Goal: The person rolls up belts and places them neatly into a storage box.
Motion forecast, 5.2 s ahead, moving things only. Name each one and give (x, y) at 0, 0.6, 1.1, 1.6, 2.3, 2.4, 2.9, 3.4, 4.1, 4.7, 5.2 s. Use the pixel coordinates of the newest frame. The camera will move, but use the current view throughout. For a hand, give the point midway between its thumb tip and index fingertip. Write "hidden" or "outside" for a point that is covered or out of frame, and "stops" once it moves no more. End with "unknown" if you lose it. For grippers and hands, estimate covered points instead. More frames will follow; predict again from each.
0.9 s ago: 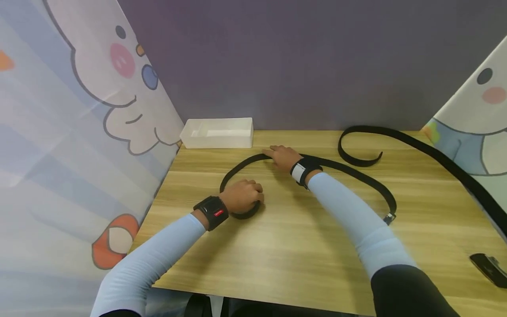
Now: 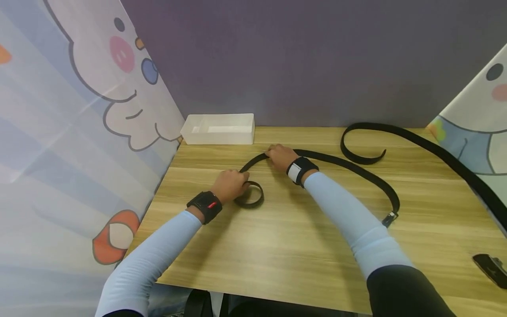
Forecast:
black belt with metal buckle: (260, 158) (267, 164) (274, 170) (286, 169) (284, 167) (284, 166) (286, 169) (286, 188) (265, 204) (250, 199) (246, 192)
left hand: (245, 185) (240, 184) (240, 182) (240, 181) (245, 176) (245, 175) (249, 172) stops
right hand: (267, 158) (273, 162) (283, 168) (302, 170) (300, 175) (300, 175) (296, 176) (286, 185) (268, 200) (254, 192) (253, 186)

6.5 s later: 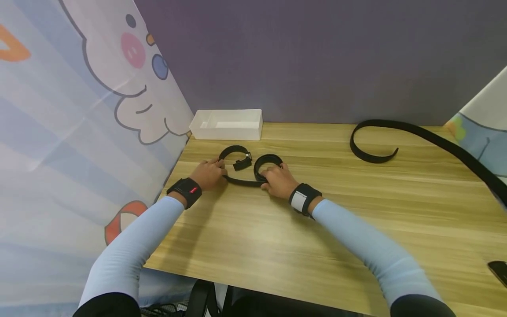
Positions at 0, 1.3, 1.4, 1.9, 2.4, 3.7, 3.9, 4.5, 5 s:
black belt with metal buckle: (250, 183) (261, 190) (260, 191) (259, 197) (263, 197) (274, 175) (279, 175) (278, 177) (276, 186)
left hand: (224, 180) (218, 176) (218, 177) (217, 167) (224, 160) (277, 152) (285, 153) (290, 166) (288, 176)
right hand: (259, 182) (282, 202) stops

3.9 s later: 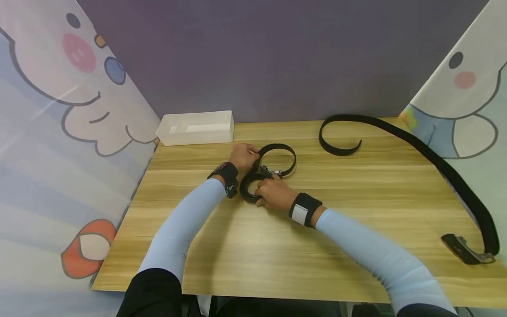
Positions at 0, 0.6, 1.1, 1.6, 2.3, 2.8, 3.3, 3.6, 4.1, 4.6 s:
black belt with metal buckle: (253, 176) (253, 178) (251, 187) (255, 186) (270, 183) stops
left hand: (257, 153) (264, 166) (262, 176) (263, 176) (264, 174) (262, 174) (262, 172) (260, 174) (258, 174) (256, 174)
right hand: (257, 205) (256, 204) (256, 204) (259, 201) (300, 203) (318, 200) (324, 198) (325, 198) (325, 196) (333, 188)

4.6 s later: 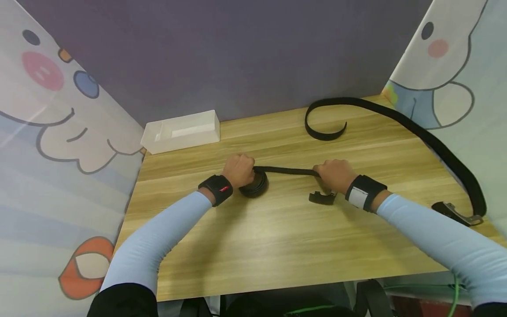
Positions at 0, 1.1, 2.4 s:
left hand: (245, 171) (254, 173) (256, 186)
right hand: (322, 175) (311, 187) (282, 218)

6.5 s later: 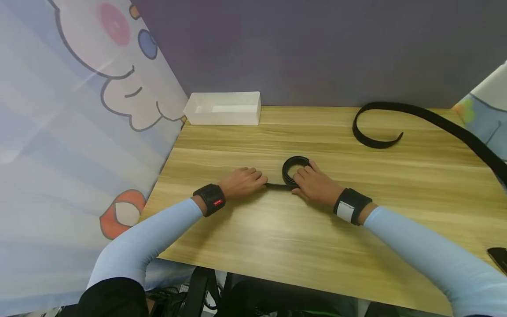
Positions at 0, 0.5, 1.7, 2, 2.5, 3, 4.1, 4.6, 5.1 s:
black belt with metal buckle: (292, 173) (291, 174) (294, 174) (294, 174) (300, 170) (304, 169) (303, 174) (295, 151) (273, 114)
left hand: (262, 185) (258, 183) (270, 162) (278, 157) (302, 158) (299, 158) (300, 159) (290, 137) (268, 112)
right hand: (296, 188) (299, 190) (301, 192) (301, 192) (300, 191) (300, 191) (309, 163) (299, 138) (278, 95)

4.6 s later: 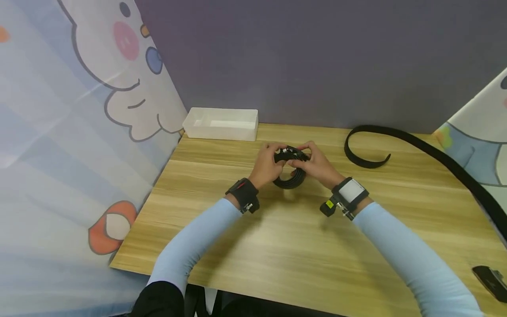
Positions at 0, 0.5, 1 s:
black belt with metal buckle: (290, 167) (272, 131) (242, 105)
left hand: (286, 154) (267, 129) (245, 111)
right hand: (295, 154) (276, 114) (241, 87)

